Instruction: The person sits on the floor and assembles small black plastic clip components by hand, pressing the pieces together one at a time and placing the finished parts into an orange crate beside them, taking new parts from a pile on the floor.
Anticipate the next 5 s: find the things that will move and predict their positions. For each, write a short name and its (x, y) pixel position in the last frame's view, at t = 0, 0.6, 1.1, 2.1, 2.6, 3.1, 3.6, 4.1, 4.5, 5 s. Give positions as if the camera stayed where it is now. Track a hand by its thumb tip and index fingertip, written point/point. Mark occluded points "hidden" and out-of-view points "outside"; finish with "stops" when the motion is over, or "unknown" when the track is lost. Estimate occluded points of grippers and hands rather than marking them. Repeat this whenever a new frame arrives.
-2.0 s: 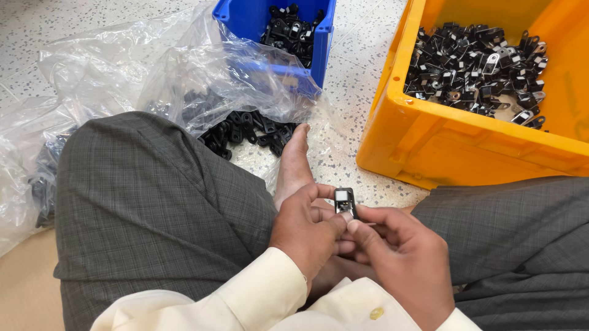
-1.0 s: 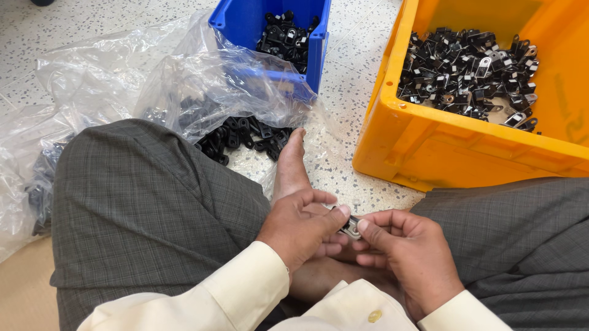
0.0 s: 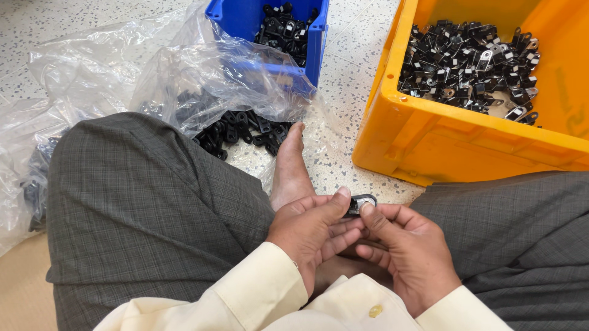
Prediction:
black and silver clip assembly: (360, 204) (356, 204) (358, 207) (361, 207) (362, 206) (362, 205) (372, 206) (354, 196) (364, 205) (356, 205)
left hand: (345, 195)/(342, 204) (340, 195)/(338, 202) (347, 199)/(336, 203) (345, 206)/(344, 212) (355, 210)/(353, 204) (349, 204)/(348, 201) (360, 206)/(359, 215) (346, 197)/(344, 205) (353, 198)/(353, 212) (358, 211)/(350, 210)
right hand: (371, 212)/(367, 213) (367, 213)/(365, 210) (371, 214)/(367, 218) (375, 209)/(371, 217) (380, 214)/(376, 217) (375, 209)/(376, 221) (384, 210)/(374, 219) (391, 206)/(383, 205) (376, 214)/(373, 210) (370, 228)/(376, 204)

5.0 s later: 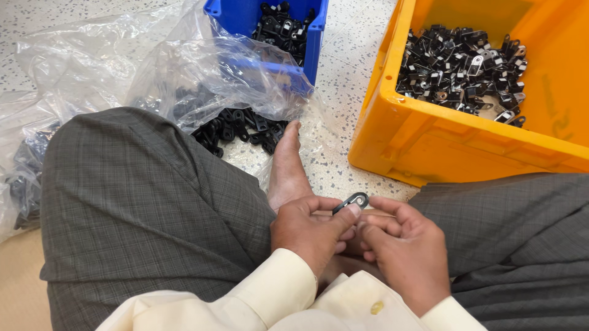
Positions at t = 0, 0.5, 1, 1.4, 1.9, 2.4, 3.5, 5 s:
black and silver clip assembly: (352, 204) (364, 208) (357, 212) (358, 212) (336, 147) hidden hidden hidden
black oval clip base: hidden hidden hidden hidden hidden hidden (329, 185) (348, 214)
metal clip with white pad: hidden hidden hidden hidden hidden hidden (518, 134) (366, 210)
left hand: (354, 210)/(345, 209) (360, 226)/(350, 189) (362, 224)/(350, 205) (353, 227)/(351, 206) (325, 229)/(310, 213) (258, 146)/(250, 141) (315, 181)/(318, 164) (337, 202)/(337, 208)
right hand: (364, 227)/(370, 203) (388, 205)/(379, 204) (381, 208)/(374, 205) (382, 206)/(373, 206) (349, 128)/(351, 130) (457, 102)/(453, 98) (516, 137)/(510, 111) (366, 220)/(372, 201)

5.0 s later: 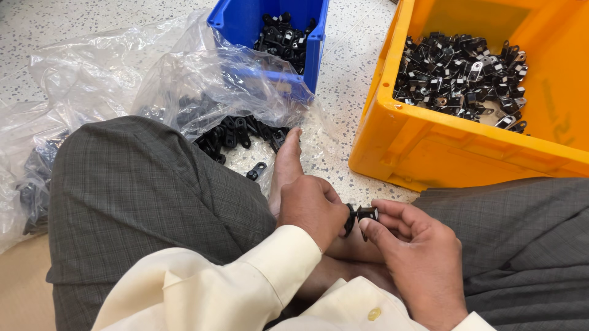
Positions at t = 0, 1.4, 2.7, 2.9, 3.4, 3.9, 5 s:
black oval clip base: (349, 220) (352, 205) (349, 218) (351, 217) (340, 212) stops
metal clip with white pad: (367, 216) (361, 207) (352, 210) (354, 210) (342, 207) (346, 211) (339, 213)
left hand: (338, 208)/(338, 213) (357, 224)/(349, 192) (351, 231)/(345, 205) (356, 232)/(349, 205) (343, 227)/(343, 197) (344, 228)/(341, 204) (351, 224)/(330, 207)
right hand: (366, 225)/(373, 207) (371, 211)/(369, 205) (367, 213)/(362, 226) (370, 216)/(365, 225) (356, 224)/(357, 210) (361, 220)/(353, 225) (370, 224)/(364, 225)

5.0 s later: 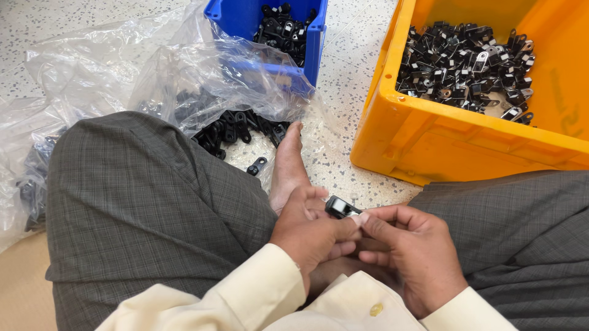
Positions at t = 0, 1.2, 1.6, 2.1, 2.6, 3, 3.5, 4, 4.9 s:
black oval clip base: (343, 210) (361, 204) (353, 201) (355, 206) (364, 205) (350, 202) (356, 206) (346, 210) (365, 213)
metal clip with white pad: (341, 208) (365, 205) (359, 203) (360, 208) (366, 205) (355, 201) (357, 205) (349, 210) (367, 207)
left hand: (352, 219)/(331, 202) (352, 202)/(355, 203) (353, 207)/(347, 194) (357, 204)/(352, 197) (347, 205)/(353, 208) (349, 202)/(344, 196) (347, 210)/(348, 212) (347, 212)/(344, 213) (353, 223)/(350, 204)
right hand: (372, 218)/(365, 219) (380, 206)/(372, 215) (382, 208)/(371, 212) (372, 212)/(365, 215) (374, 210)/(367, 216) (362, 219)/(357, 214) (367, 219)/(361, 222) (362, 216)/(357, 224) (392, 205)/(386, 204)

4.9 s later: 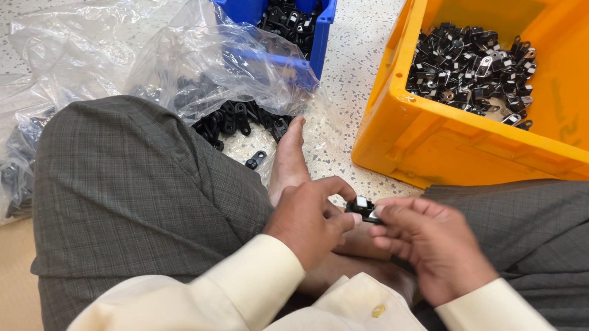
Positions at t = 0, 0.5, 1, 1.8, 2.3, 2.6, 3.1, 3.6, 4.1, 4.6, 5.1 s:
black oval clip base: (363, 212) outside hidden hidden hidden hidden hidden hidden hidden hidden hidden
metal clip with white pad: (365, 207) outside hidden hidden hidden hidden hidden hidden hidden hidden hidden
black oval clip base: (256, 160) hidden hidden (329, 179) (323, 197) (326, 193) (333, 196) (339, 199) (365, 224) (368, 226) (366, 218)
metal clip with white pad: hidden hidden hidden hidden (550, 32) (516, 161) (458, 209) (455, 222) (403, 208) (376, 216) (371, 220)
left hand: (352, 222)/(349, 203) (295, 151)/(286, 150) (259, 153)/(253, 148) (320, 186)/(326, 177) (318, 191)/(323, 182) (311, 192)/(322, 183) (341, 174)/(299, 114) (319, 201)/(330, 194) (355, 210)/(352, 214) (356, 214)/(352, 217) (354, 220)/(354, 212)
right hand: (390, 206)/(384, 205) outside (309, 105)/(243, 128) (355, 118)/(360, 115) (531, 22)/(525, 22) (511, 155)/(508, 145) (455, 220)/(458, 193) (449, 230)/(453, 204) (402, 220)/(411, 198) (374, 224)/(386, 205) (366, 224)/(374, 212)

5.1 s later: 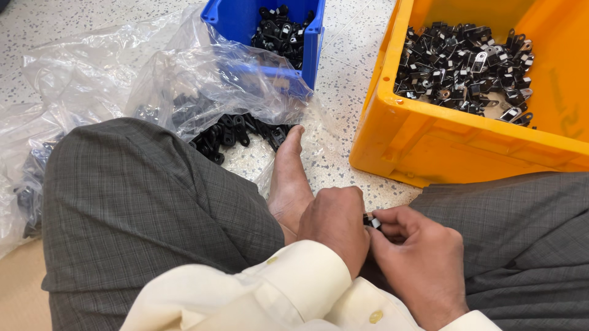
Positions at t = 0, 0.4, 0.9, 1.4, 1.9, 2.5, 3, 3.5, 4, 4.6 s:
black oval clip base: (365, 221) (364, 207) (361, 210) (353, 208) (367, 215) (357, 219) (358, 218) (353, 219) (353, 210) (343, 208)
metal clip with white pad: (374, 222) (375, 208) (370, 210) (364, 208) (368, 210) (362, 219) (360, 211) (354, 214) (354, 204) (339, 205)
left hand: (356, 224)/(356, 215) (367, 215)/(369, 196) (360, 227)/(352, 209) (355, 228)/(346, 192) (369, 233)/(362, 206) (353, 231)/(351, 203) (362, 232)/(363, 201) (357, 228)/(353, 204) (358, 226)/(350, 199) (354, 212)/(330, 196)
right hand: (369, 227)/(376, 214) (380, 214)/(378, 206) (380, 211)/(380, 208) (368, 213)/(371, 205) (384, 214)/(378, 222) (373, 217)/(379, 223) (376, 221)/(365, 229) (370, 218)/(372, 222) (369, 224)/(358, 228) (368, 220)/(360, 223)

